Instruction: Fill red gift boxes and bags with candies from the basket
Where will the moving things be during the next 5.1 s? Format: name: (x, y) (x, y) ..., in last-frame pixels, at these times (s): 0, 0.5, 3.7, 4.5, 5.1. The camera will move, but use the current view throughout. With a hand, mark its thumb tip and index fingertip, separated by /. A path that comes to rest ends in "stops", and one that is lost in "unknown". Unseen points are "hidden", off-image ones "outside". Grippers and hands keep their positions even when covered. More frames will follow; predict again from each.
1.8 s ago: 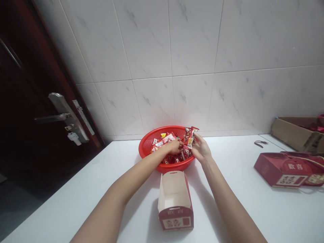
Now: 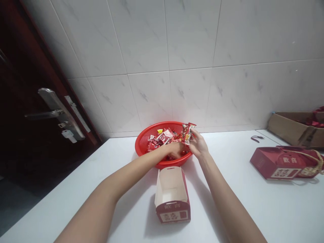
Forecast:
left hand: (180, 154)/(184, 153) (171, 150)/(176, 147) unknown

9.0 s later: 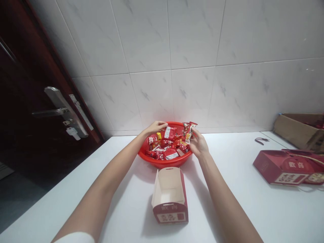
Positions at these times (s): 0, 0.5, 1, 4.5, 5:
left hand: (167, 125)/(168, 128) (152, 148)/(158, 147) (149, 151)/(154, 148) unknown

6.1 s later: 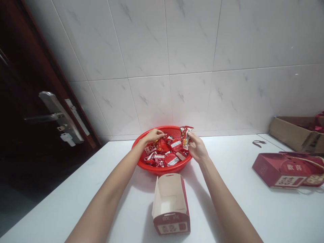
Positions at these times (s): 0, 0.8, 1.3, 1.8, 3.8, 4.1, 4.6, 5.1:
open red gift box: (171, 205) (171, 205) (165, 213) (163, 216) (160, 215) (160, 217) (159, 211) (159, 211)
bunch of wrapped candies: (186, 136) (182, 137) (157, 175) (175, 194) (162, 213) stops
left hand: (167, 137)/(163, 141) (171, 133)/(168, 133) (167, 206)/(173, 191) (162, 232)/(174, 190) (151, 236)/(166, 183) (151, 225)/(164, 187) (173, 164)/(178, 156) (165, 153)/(168, 148)
right hand: (186, 132)/(187, 133) (183, 134)/(181, 131) (165, 186)/(162, 173) (164, 199)/(170, 196) (167, 207)/(164, 215) (161, 210)/(159, 215) (181, 149)/(181, 151) (181, 155)/(178, 158)

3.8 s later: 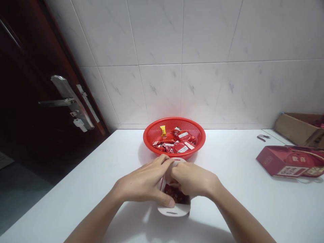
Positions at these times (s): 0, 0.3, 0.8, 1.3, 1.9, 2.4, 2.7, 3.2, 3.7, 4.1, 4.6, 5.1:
left hand: (173, 205)/(182, 166) (174, 196)/(181, 168) (184, 151)/(188, 144) (174, 141)/(177, 138) (174, 134)/(177, 135) (165, 137)/(167, 138) (165, 138)/(167, 137) (168, 153)/(168, 146) (169, 134)/(163, 133) (181, 120)/(172, 129) (181, 132)/(177, 130) (185, 136)/(184, 134)
right hand: (182, 185)/(180, 191) (180, 186)/(178, 190) (193, 137)/(192, 140) (191, 144)/(189, 146) (191, 144)/(190, 147) (191, 144)/(190, 147) (191, 144)/(189, 147) (191, 144)/(189, 147) (191, 143)/(189, 147) (191, 143)/(189, 147) (189, 143)/(188, 144) (190, 133)/(192, 139)

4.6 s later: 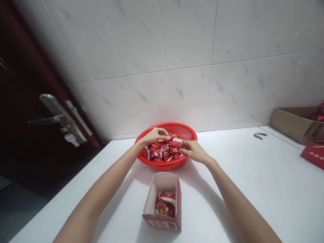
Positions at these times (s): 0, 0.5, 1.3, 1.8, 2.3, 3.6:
open red gift box: (163, 203) (163, 203) (163, 203) (163, 203) (163, 203) (166, 210)
left hand: (171, 139)/(168, 138) (175, 143)/(175, 140) (161, 161)/(159, 154) (167, 157)/(170, 153) (169, 157)/(169, 155) (156, 191)/(162, 184)
right hand: (180, 149)/(180, 151) (180, 139)/(183, 146) (178, 144)/(182, 151) (178, 147)/(181, 151) (182, 150)/(179, 143) (177, 144)/(182, 142)

